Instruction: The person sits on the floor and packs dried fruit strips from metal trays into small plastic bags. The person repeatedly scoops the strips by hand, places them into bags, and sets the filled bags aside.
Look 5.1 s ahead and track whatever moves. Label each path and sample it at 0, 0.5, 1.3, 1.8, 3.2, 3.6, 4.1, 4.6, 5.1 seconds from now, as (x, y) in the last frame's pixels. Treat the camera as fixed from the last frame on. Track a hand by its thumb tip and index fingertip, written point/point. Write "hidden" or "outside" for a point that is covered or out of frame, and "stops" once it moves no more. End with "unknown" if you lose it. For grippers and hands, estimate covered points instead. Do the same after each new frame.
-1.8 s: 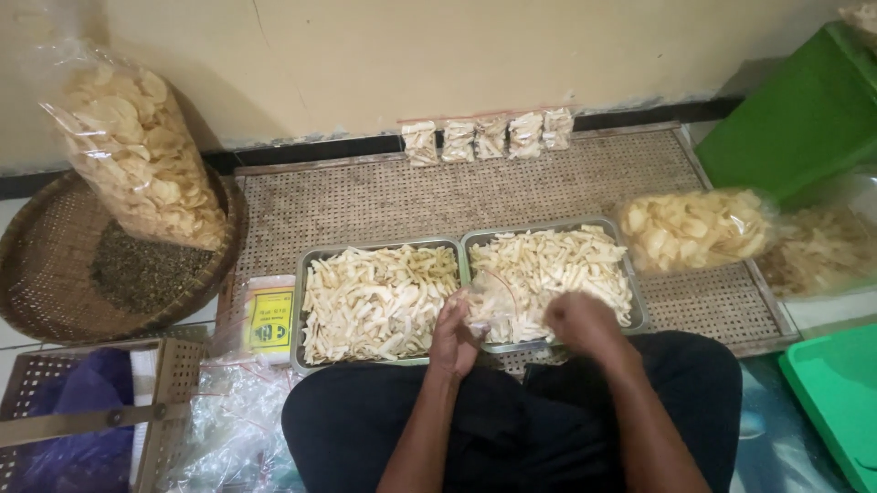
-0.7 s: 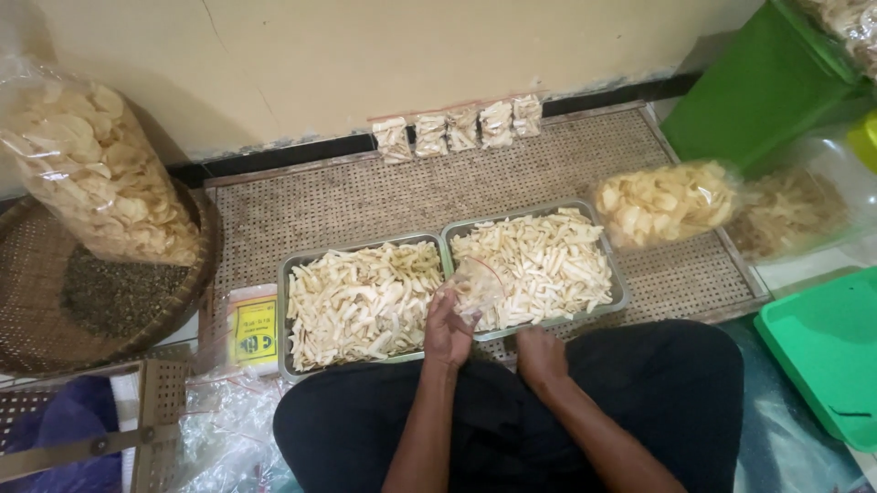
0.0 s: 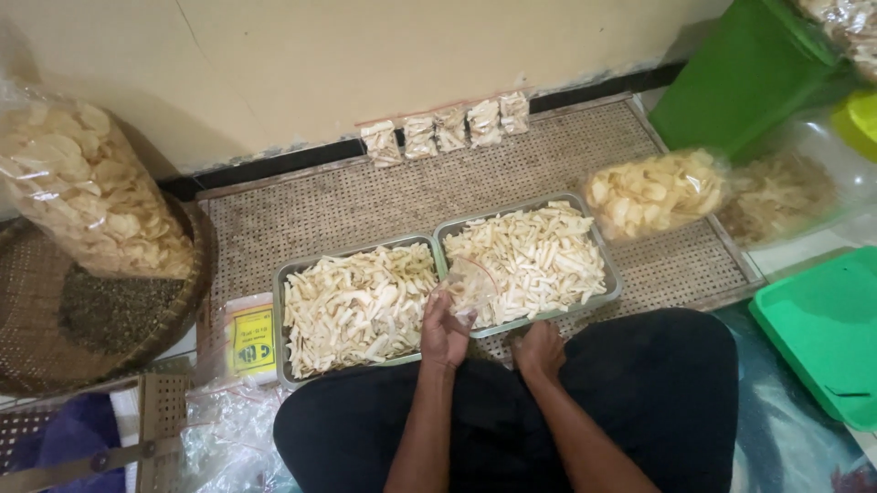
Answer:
small clear plastic zip bag: (467, 289) (467, 290) (468, 293) (456, 298) (439, 283) (447, 287) (445, 289) (451, 280) (452, 282)
pale dried fruit strip: hidden hidden hidden hidden (520, 271) (486, 258) hidden hidden hidden
left hand: (447, 290)/(448, 286) (444, 290)/(446, 289) (447, 289)/(446, 284) (444, 278)/(455, 284) (416, 272)/(440, 270) (416, 272)/(441, 270) (421, 274)/(435, 271) (443, 289)/(435, 281) (430, 285)/(430, 283)
right hand: (515, 337)/(531, 335) (517, 345)/(536, 335) (492, 280)/(488, 273) (467, 288)/(457, 286) (517, 273)/(520, 265) (492, 250)/(493, 240) (458, 273)/(455, 266) (467, 253)/(452, 241) (501, 287)/(500, 281)

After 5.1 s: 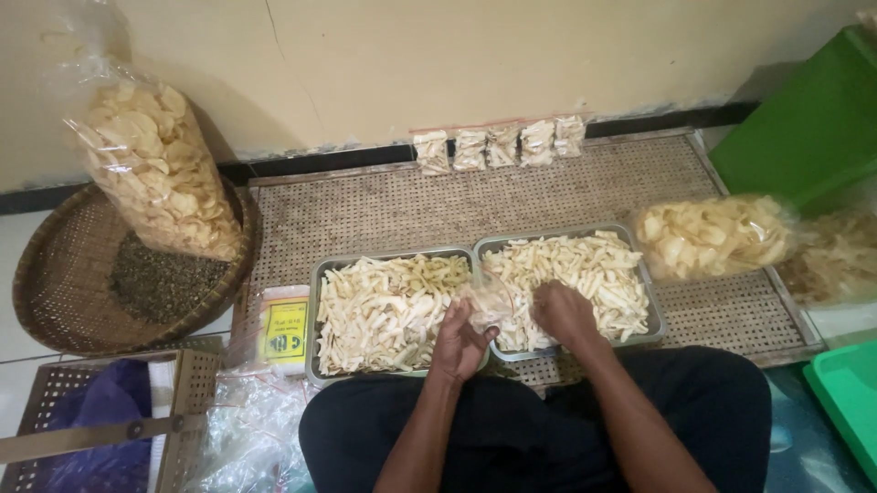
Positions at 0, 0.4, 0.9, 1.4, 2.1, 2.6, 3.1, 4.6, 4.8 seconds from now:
right hand: (537, 313)/(537, 305) (530, 311)/(538, 289) (559, 282)/(560, 275) (519, 287)/(512, 280) (517, 318)/(520, 310) (538, 307)/(540, 303) (539, 259)/(538, 253) (520, 286)/(512, 277) (524, 272)/(519, 269)

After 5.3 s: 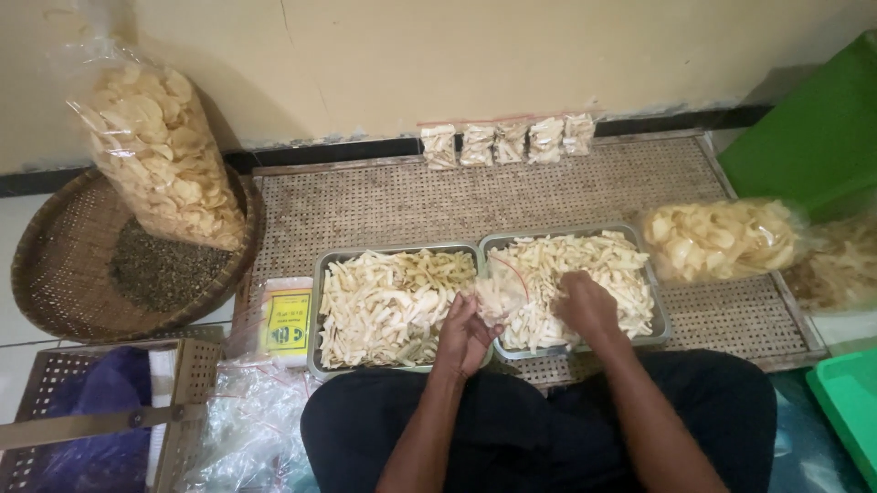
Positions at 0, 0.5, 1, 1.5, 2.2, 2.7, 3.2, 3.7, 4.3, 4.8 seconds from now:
pale dried fruit strip: hidden hidden hidden hidden hidden (556, 325) (564, 305) (564, 277) (515, 278) hidden
right hand: (559, 305)/(561, 285) (564, 302)/(563, 294) (563, 263)/(568, 256) (550, 275)/(552, 271) (555, 344)/(577, 341) (543, 323)/(564, 319) (563, 307)/(571, 302) (579, 269)/(590, 263) (519, 277)/(515, 267) (518, 274)/(507, 255)

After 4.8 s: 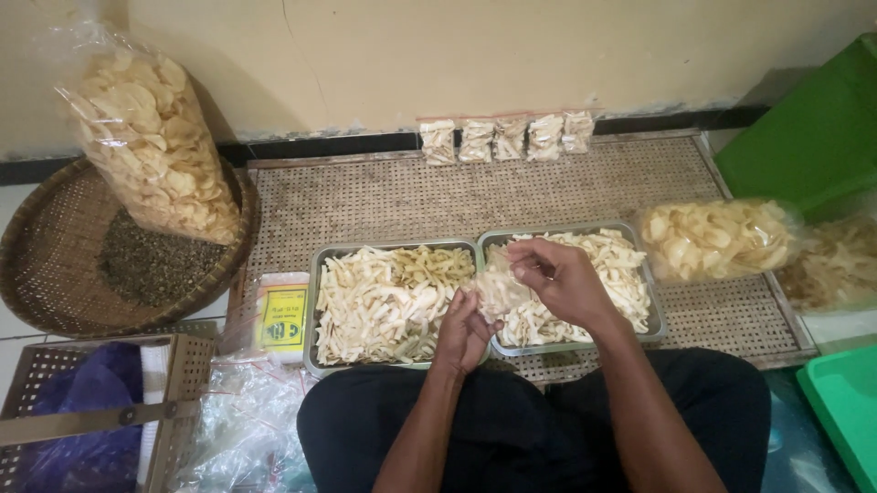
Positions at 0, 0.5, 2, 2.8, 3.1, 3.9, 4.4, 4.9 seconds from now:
pale dried fruit strip: hidden hidden hidden (560, 310) (563, 287) (532, 282) (520, 281) hidden
left hand: (476, 294)/(475, 288) (485, 304)/(475, 286) (474, 302)/(468, 271) (472, 304)/(468, 277) (477, 302)/(471, 272) (489, 311)/(475, 276) (496, 315)/(482, 276) (496, 311)/(484, 284)
right hand: (519, 272)/(508, 253) (515, 283)/(515, 266) (554, 314)/(551, 302) (563, 319)/(565, 309) (572, 298)/(575, 288) (536, 292)/(539, 280) (529, 283)/(530, 275) (522, 290)/(522, 284)

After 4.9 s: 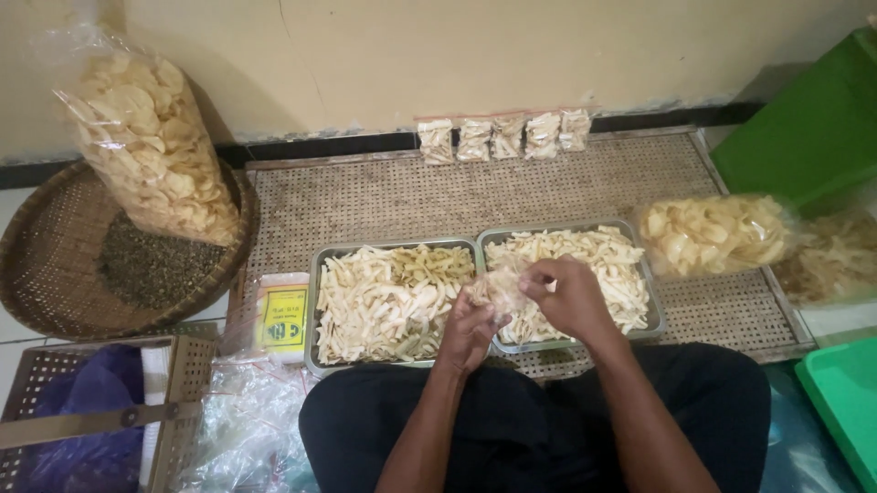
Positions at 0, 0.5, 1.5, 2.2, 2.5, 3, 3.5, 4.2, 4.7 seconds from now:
pale dried fruit strip: hidden hidden hidden (563, 278) (544, 271) hidden hidden hidden hidden
left hand: (496, 308)/(483, 281) (487, 308)/(469, 301) (485, 309)/(475, 292) (488, 308)/(476, 293) (491, 311)/(479, 294) (495, 309)/(482, 287) (490, 307)/(479, 289) (473, 296)/(471, 287) (471, 297)/(470, 286)
right hand: (521, 286)/(521, 280) (558, 299)/(554, 279) (564, 298)/(564, 287) (566, 283)/(572, 276) (545, 263)/(553, 255) (524, 291)/(526, 281) (524, 284)/(519, 266) (552, 299)/(552, 280) (551, 294)/(556, 288)

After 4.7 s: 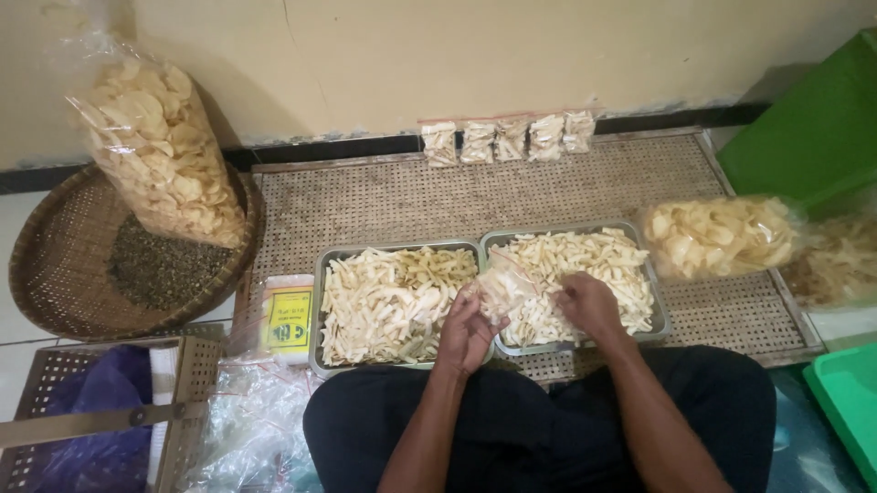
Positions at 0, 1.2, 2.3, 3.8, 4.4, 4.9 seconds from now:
small clear plastic zip bag: (502, 288) (504, 294) (512, 295) (518, 317) (508, 313) (511, 315)
left hand: (475, 300)/(474, 289) (487, 300)/(484, 283) (529, 329)/(487, 271) (553, 345)/(518, 297) (527, 332)/(497, 294) (528, 331)/(503, 295)
right hand: (555, 297)/(561, 291) (528, 302)/(522, 274) (536, 287)/(536, 292) (527, 306)/(527, 303) (584, 296)/(588, 288) (577, 306)/(576, 299)

